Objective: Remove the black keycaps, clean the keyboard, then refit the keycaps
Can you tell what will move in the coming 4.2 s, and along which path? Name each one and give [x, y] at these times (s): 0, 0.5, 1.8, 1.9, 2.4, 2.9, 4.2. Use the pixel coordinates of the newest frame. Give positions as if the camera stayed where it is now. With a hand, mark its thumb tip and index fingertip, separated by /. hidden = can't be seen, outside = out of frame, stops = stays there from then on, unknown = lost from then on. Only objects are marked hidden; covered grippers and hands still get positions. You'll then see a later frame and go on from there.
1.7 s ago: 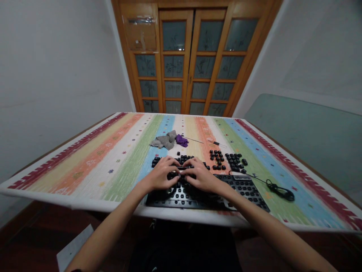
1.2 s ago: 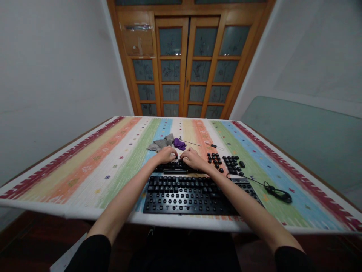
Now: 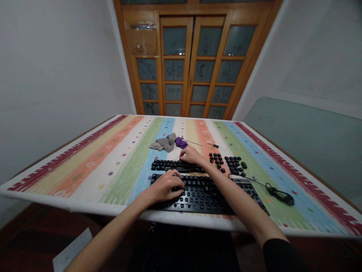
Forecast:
black keycap: [182, 159] [183, 161] [186, 186] [187, 186] [186, 186] hidden hidden
left hand: [183, 191]/[185, 191] [182, 189]/[184, 191] [183, 189]/[183, 192] [184, 190]/[184, 192] [183, 191]/[181, 193] [184, 191]/[181, 192] [185, 159]/[187, 161]
right hand: [182, 158]/[180, 158] [184, 162]/[181, 161] [188, 191]/[186, 193] [188, 190]/[185, 192] [187, 190]/[185, 192] [187, 191]/[186, 192] [195, 158]/[190, 160]

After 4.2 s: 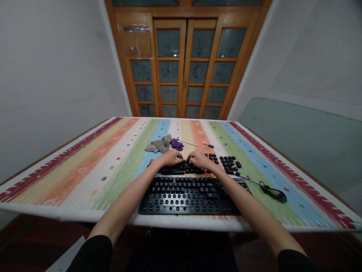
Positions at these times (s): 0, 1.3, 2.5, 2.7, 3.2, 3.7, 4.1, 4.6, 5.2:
black keycap: [183, 161] [185, 158] [193, 189] [193, 189] [193, 189] [193, 189] [193, 189] hidden hidden
black keycap: [188, 161] [187, 159] [197, 189] [197, 189] [197, 188] [197, 189] [197, 188] hidden hidden
left hand: [181, 161]/[183, 163] [183, 160]/[184, 161] [193, 192]/[194, 193] stops
right hand: [191, 159]/[186, 161] [190, 159]/[186, 160] [200, 192]/[196, 192] [200, 191]/[195, 191] [199, 193]/[195, 193] [199, 192]/[195, 193] [199, 193]/[196, 194] [198, 194]/[197, 196] [195, 194]/[195, 194]

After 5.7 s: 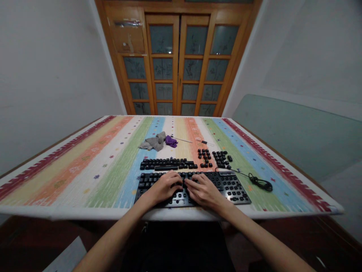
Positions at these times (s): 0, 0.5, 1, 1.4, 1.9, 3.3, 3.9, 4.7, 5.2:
black keycap: hidden hidden [145, 160] [145, 160] [145, 160] [146, 159] [140, 182] [142, 188] [143, 188]
black keycap: hidden hidden hidden hidden hidden hidden [152, 159] [147, 158] [147, 188]
left hand: [182, 185]/[183, 185] [182, 186]/[184, 188] [182, 186]/[183, 188] [182, 186]/[184, 187] [182, 188]/[181, 190] [148, 158]/[146, 159] [139, 183]/[141, 183] [141, 188]/[141, 190] [143, 188]/[139, 188]
right hand: [188, 189]/[184, 188] [186, 189]/[183, 187] [189, 189]/[184, 185] [189, 185]/[185, 183] [190, 164]/[188, 166] [184, 159]/[182, 162] [150, 158]/[151, 159] [146, 159]/[149, 159] [146, 190]/[150, 190]

